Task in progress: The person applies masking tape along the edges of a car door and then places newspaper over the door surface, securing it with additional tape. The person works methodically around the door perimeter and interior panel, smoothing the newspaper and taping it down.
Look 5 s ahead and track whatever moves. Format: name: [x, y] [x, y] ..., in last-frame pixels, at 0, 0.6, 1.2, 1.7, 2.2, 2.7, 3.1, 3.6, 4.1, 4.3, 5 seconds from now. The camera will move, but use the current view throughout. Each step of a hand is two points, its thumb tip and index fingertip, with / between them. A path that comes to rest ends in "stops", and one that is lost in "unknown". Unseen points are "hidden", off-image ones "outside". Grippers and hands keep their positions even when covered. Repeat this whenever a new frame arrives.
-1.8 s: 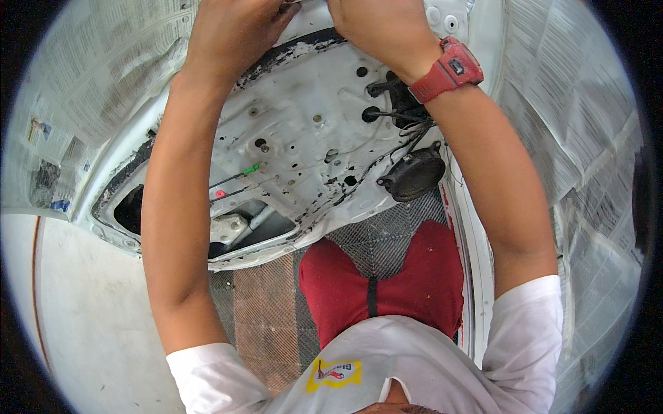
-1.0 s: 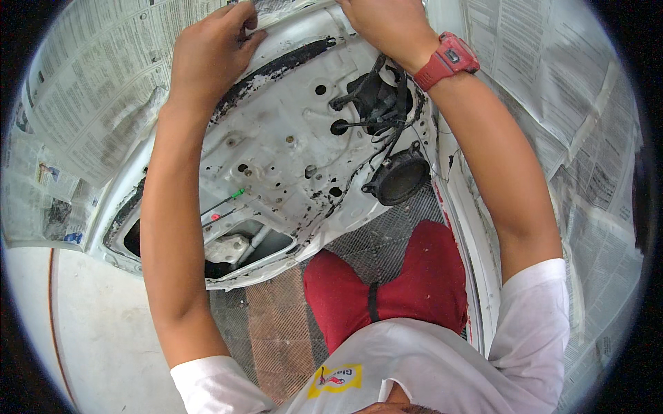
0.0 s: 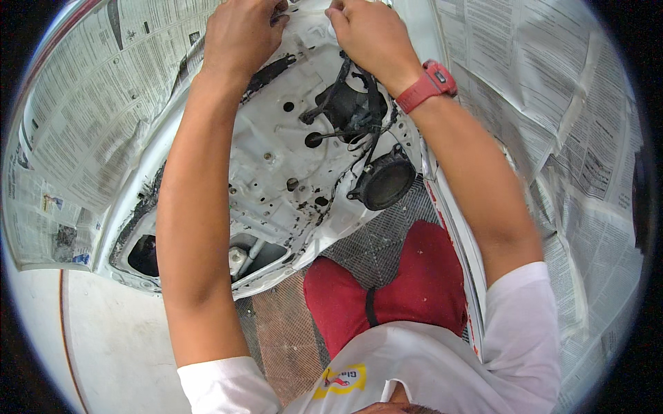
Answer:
masking tape roll: hidden outside outside outside [219, 114] [207, 192] hidden hidden hidden hidden hidden
masking tape strip: hidden hidden hidden hidden hidden hidden [174, 106] [195, 87] [219, 68] [221, 66] [266, 26]
left hand: [277, 15]/[272, 12] [292, 15]/[278, 10] [285, 19]/[280, 11] [182, 105]/[173, 98] [146, 148]/[132, 146] [190, 187]/[190, 185] [156, 136]/[156, 147] [186, 114]/[167, 104] [228, 105]/[194, 82] [234, 101]/[198, 78] [289, 63]/[244, 36]
right hand: [339, 4]/[346, 7] outside [288, 0]/outside [271, 33]/[266, 17] [227, 142]/[186, 104] [211, 210]/[170, 168] [201, 77]/[209, 65] [199, 73]/[204, 68] [238, 60]/[239, 43] [237, 65]/[242, 47] [291, 11]/[295, 4]

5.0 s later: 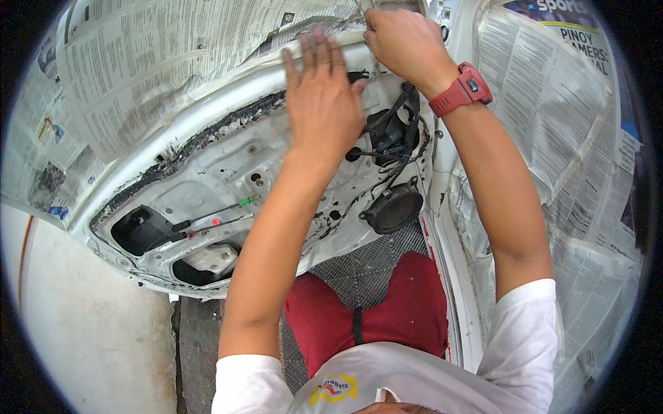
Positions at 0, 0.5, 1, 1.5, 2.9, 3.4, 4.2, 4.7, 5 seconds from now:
masking tape roll: hidden [427, 162] [386, 284] [388, 282] [312, 264] [297, 163] hidden hidden hidden
left hand: [359, 78]/[327, 38] [363, 58]/[360, 34] [364, 38]/[363, 36] [213, 93]/[213, 83] [294, 247]/[290, 249] [174, 172]/[168, 170] [177, 115]/[169, 117] [173, 114]/[164, 113] [177, 105]/[164, 94]
right hand: [371, 32]/[374, 28] [433, 147]/[428, 157] [370, 289]/[373, 289] [369, 290]/[372, 290] [321, 280]/[303, 237] [278, 190]/[280, 170] [202, 97]/[206, 90] [209, 86]/[211, 83] [215, 82]/[214, 81]

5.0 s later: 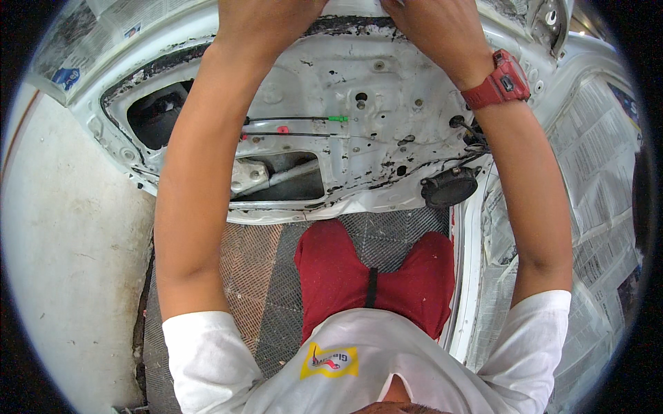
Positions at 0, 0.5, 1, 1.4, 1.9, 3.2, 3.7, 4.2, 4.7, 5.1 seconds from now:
masking tape roll: hidden hidden [475, 148] [440, 238] [433, 232] hidden [401, 47] outside outside outside
masking tape strip: hidden hidden hidden hidden hidden [294, 108] [252, 56] outside outside outside
left hand: outside outside outside outside outside [230, 75]/[212, 81] [223, 40]/[202, 39] outside outside [258, 9]/outside
right hand: outside outside [432, 169]/[438, 169] [415, 250]/[419, 248] [409, 247]/[414, 245] [357, 143]/[352, 139] [341, 82]/[362, 29] outside outside outside

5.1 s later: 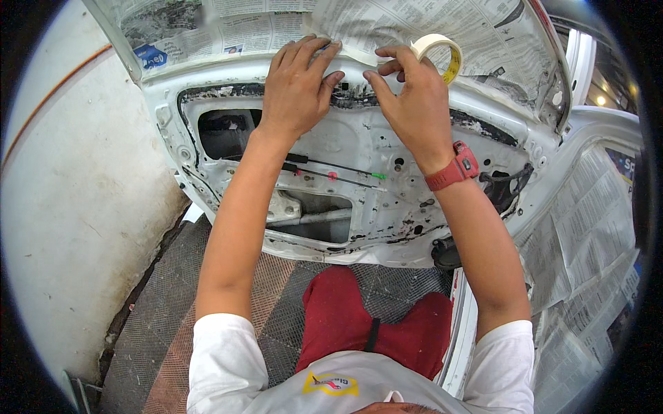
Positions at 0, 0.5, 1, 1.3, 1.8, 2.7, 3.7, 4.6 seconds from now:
masking tape roll: [437, 58] [420, 40] [416, 28] [432, 77] [443, 145] [494, 131] hidden hidden
masking tape strip: [355, 54] [362, 59] [363, 58] [341, 49] [341, 49] [341, 49] [341, 49] hidden
long masking tape strip: hidden hidden hidden hidden [407, 115] [429, 223] outside outside
left hand: [339, 73]/[343, 44] [348, 83]/[358, 54] [349, 63]/[348, 55] [360, 67]/[362, 52] [375, 78]/[366, 76] [452, 131]/[471, 112] [308, 18]/[298, 31] [383, 6]/outside
right hand: [372, 74]/[379, 58] [375, 67]/[373, 56] [383, 61]/[374, 50] [404, 104]/[403, 61] [441, 168]/[442, 132] [483, 133]/[482, 100] outside outside

